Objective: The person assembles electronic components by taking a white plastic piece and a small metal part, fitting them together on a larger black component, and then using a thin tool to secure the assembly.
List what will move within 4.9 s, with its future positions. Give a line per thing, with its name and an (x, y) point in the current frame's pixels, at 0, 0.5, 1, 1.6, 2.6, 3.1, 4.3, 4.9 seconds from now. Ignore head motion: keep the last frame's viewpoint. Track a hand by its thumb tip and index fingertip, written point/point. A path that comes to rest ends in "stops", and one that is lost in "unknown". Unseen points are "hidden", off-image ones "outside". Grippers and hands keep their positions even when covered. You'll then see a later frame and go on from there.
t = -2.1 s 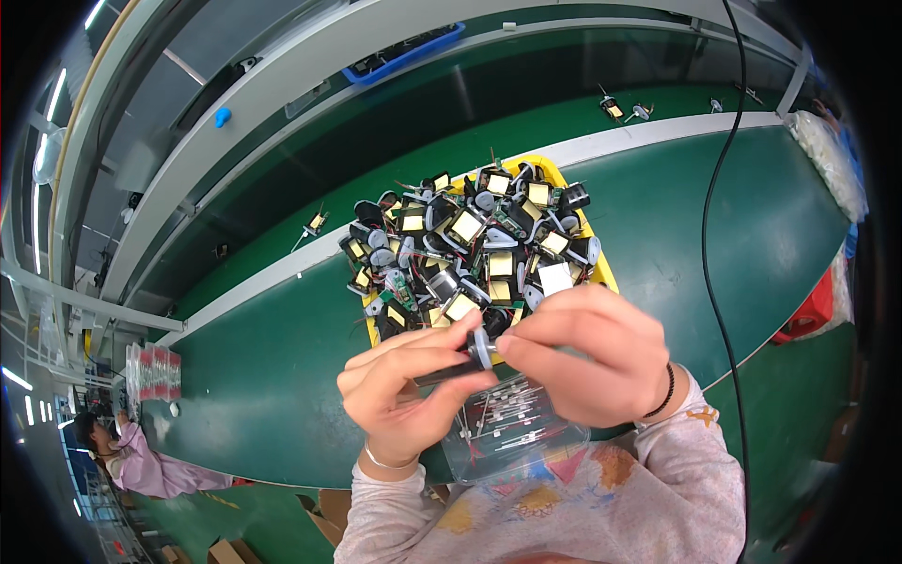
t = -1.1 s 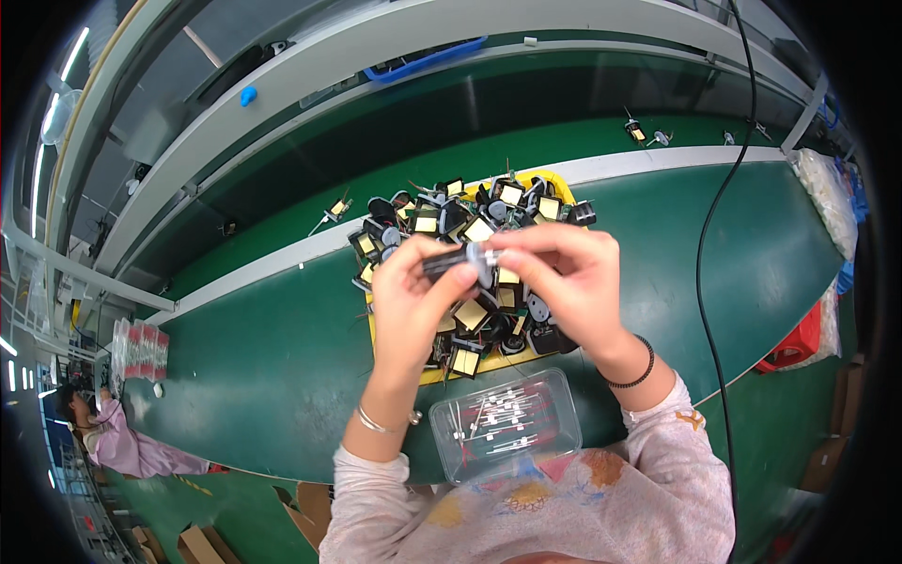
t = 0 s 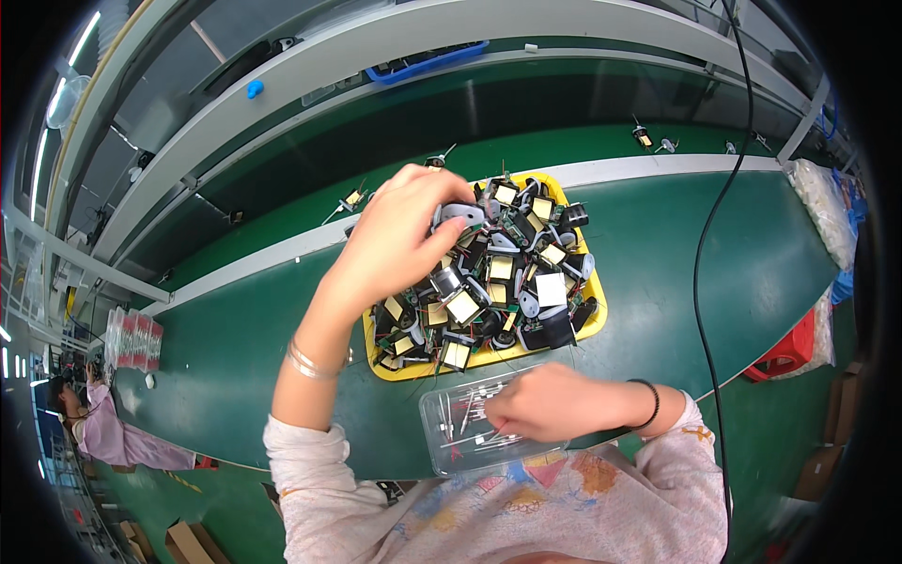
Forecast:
black component with grey oval cap: (458, 219) (390, 292) (483, 335) (500, 346) (495, 336) (493, 331) (485, 327) (479, 327)
thin white pin with red wires: hidden (485, 253) (516, 269) (558, 289) (596, 373) (574, 400) (570, 380) (551, 402)
left hand: (458, 229)/(466, 211) (406, 325)/(404, 271) (496, 371)/(500, 320) (514, 387)/(515, 330) unknown
right hand: (513, 425)/(508, 416) (515, 302)/(514, 295) (523, 293)/(509, 257) (527, 311)/(526, 288) (553, 370)/(580, 347) (558, 385)/(556, 358) (562, 370)/(551, 345) (550, 379)/(546, 361)

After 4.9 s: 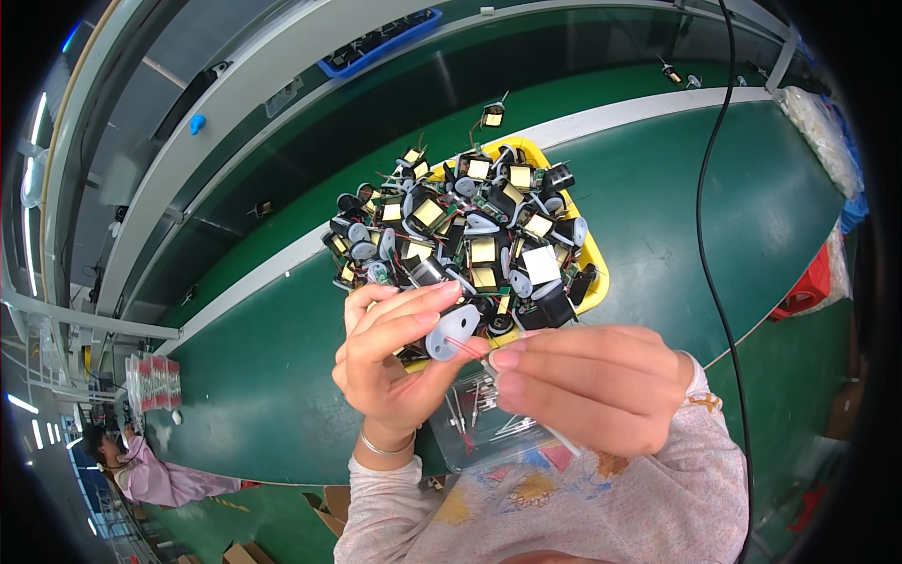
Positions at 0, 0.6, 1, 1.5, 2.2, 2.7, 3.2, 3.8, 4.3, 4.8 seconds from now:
black component with grey oval cap: (450, 331) (463, 323) (474, 335) (456, 328) (360, 126) hidden hidden hidden hidden hidden
black component with grey oval cap: hidden hidden hidden hidden hidden (419, 207) (390, 224) (447, 300) (482, 334) (484, 350)
thin white pin with red wires: (533, 412) (492, 323) (490, 322) (489, 321) (387, 111) hidden hidden hidden hidden hidden
thin white pin with red wires: hidden hidden hidden hidden hidden hidden hidden (515, 231) (505, 247) (535, 246)
left hand: (492, 339)/(427, 318) (481, 363)/(445, 318) (486, 358)/(456, 343) (470, 346)/(442, 318) (356, 127)/(353, 125) (397, 231)/(421, 221) (385, 242)/(389, 220) (450, 317)/(443, 280) (487, 366)/(481, 310) (496, 390)/(510, 329)
right hand: (531, 383)/(519, 369) (532, 324)/(517, 310) (531, 350)/(517, 319) (508, 325)/(498, 310) (494, 420)/(486, 412) (519, 423)/(508, 415) (515, 425)/(497, 415) (524, 235)/(516, 223) (507, 268)/(500, 258) (541, 257)/(530, 245)

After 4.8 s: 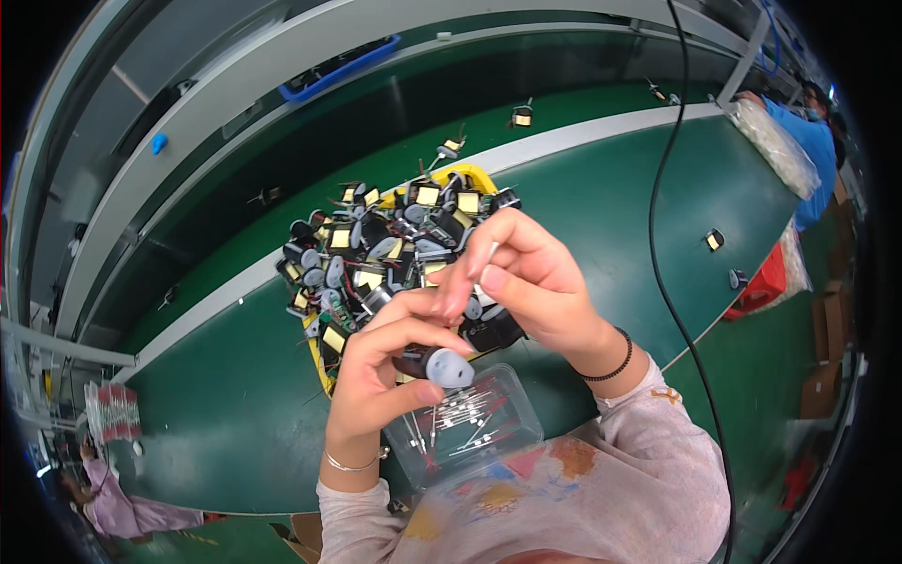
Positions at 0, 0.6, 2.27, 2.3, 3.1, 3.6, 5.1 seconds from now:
black component with grey oval cap: (440, 367) (460, 381) (378, 264) (378, 263) (292, 283) (380, 362) (398, 360)
thin white pin with red wires: (483, 265) (504, 300) (421, 195) (420, 197) (486, 168) (501, 330) (500, 411)
left hand: (454, 403)/(464, 346) (465, 411)/(487, 365) (380, 256)/(384, 267) (380, 256)/(384, 269) (309, 305)/(297, 256) (401, 374)/(361, 332) (422, 365)/(386, 335)
right hand: (490, 275)/(479, 265) (509, 295)/(496, 296) (424, 204)/(422, 216) (423, 204)/(421, 218) (483, 164)/(458, 147) (474, 340)/(492, 307) (475, 412)/(475, 387)

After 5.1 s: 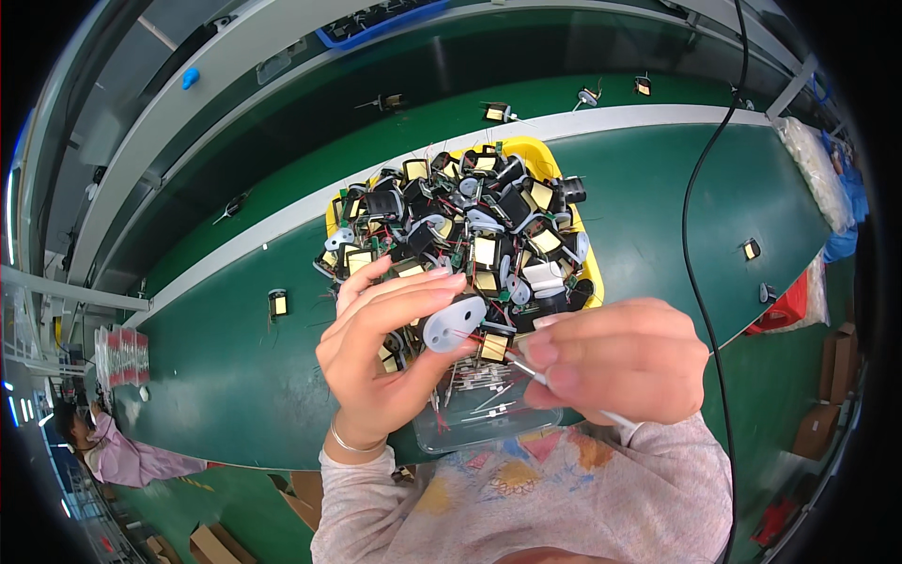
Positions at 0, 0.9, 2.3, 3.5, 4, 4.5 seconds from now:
black component with grey oval cap: (451, 323) (451, 323) (446, 335) (339, 128) (322, 145) (298, 171)
thin white pin with red wires: (568, 392) (542, 403) (483, 326) (365, 114) hidden hidden
left hand: (474, 331)/(444, 293) (465, 325)/(437, 301) (460, 349)/(430, 328) (346, 132)/(342, 128) (313, 181)/(312, 156) (303, 239)/(301, 214)
right hand: (537, 389)/(550, 364) (542, 388)/(529, 376) (526, 338)/(508, 319) (694, 256)/(703, 237) (738, 247)/(762, 244) (733, 227)/(746, 229)

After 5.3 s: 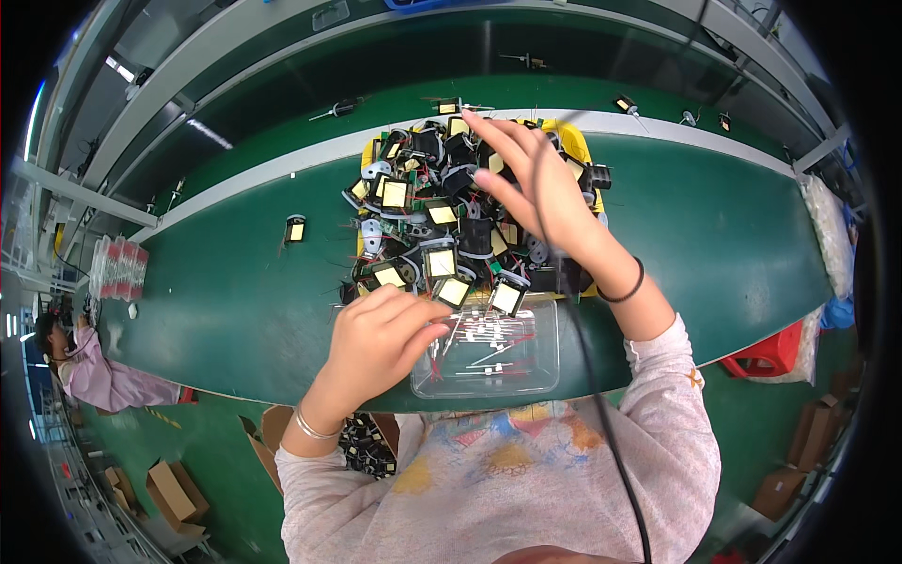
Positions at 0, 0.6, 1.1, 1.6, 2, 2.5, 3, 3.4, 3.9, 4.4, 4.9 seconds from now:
black component with grey oval cap: (451, 292) (506, 268) (394, 208) (296, 223) (348, 259) (342, 254) (289, 447) (351, 439) (405, 429) (321, 407) hidden
clear plastic box of pins: (486, 348) (486, 348) (486, 348) (486, 348) (486, 348) (486, 348) (516, 360) (478, 363) (499, 345) (515, 335) (517, 356)
cardboard box of components: (338, 451) (338, 451) (338, 451) (338, 451) (338, 451) (338, 451) (338, 451) (333, 473) (331, 475) (275, 481) (286, 452)
thin white pin with red wires: hidden hidden hidden hidden hidden hidden (656, 306) (637, 295) (631, 299) hidden hidden
left hand: (445, 328)/(446, 314) (500, 288)/(499, 280) (388, 216)/(370, 201) (276, 217)/(289, 212) (328, 246)/(340, 248) (313, 239)/(328, 236) (273, 444)/(282, 440) (419, 433)/(418, 432) (393, 425)/(395, 419) (321, 389)/(322, 381) (413, 383)/(415, 384)
right hand: (484, 177)/(475, 118) (495, 383)/(489, 375) (461, 351)/(453, 341) (648, 245)/(650, 238) (625, 248)/(620, 245) (623, 220)/(616, 219) (655, 312)/(643, 307) (633, 305)/(620, 295) (635, 311)/(627, 300) (636, 317)/(633, 305) (615, 330)/(605, 327)

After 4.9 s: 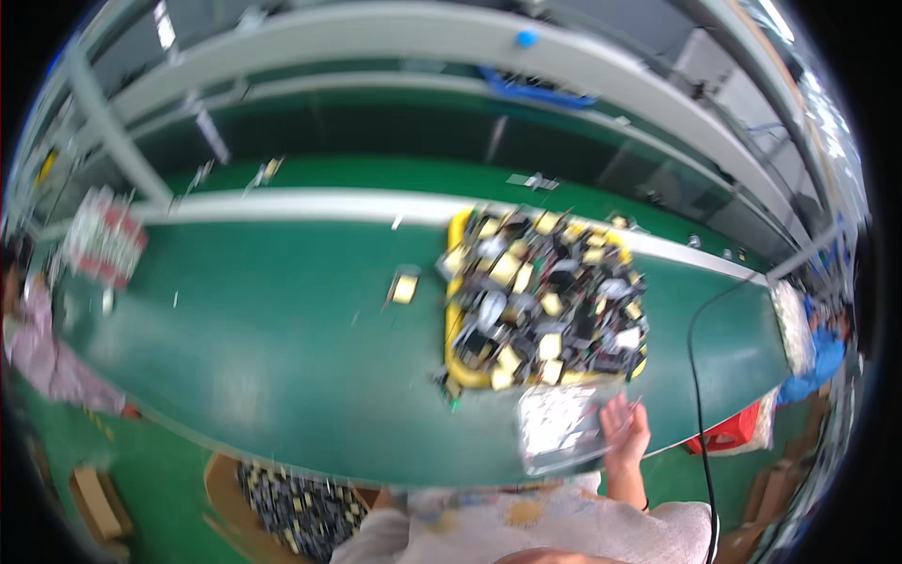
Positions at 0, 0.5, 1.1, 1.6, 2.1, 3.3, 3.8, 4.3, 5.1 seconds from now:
black component with grey oval cap: hidden hidden (270, 445) (585, 277) (565, 325) (600, 312) (599, 318) (597, 322) (589, 310)
cardboard box of components: (299, 516) (282, 502) stops
thin white pin with red wires: hidden hidden hidden (663, 323) (653, 340) (701, 328) (688, 328) (679, 342) (635, 338)
left hand: (401, 451)/(401, 452) (328, 451)/(334, 453) (300, 451)/(240, 405) (586, 320)/(573, 282) (601, 309)/(573, 305) (600, 334)/(608, 289) (600, 334)/(603, 296) (596, 336)/(605, 301) (587, 327)/(591, 287)
right hand: (640, 405)/(630, 403) (664, 365)/(663, 362) (754, 342)/(749, 332) (676, 329)/(667, 312) (654, 364)/(652, 340) (670, 333)/(690, 312) (668, 333)/(682, 318) (653, 341)/(678, 321) (648, 384)/(666, 337)

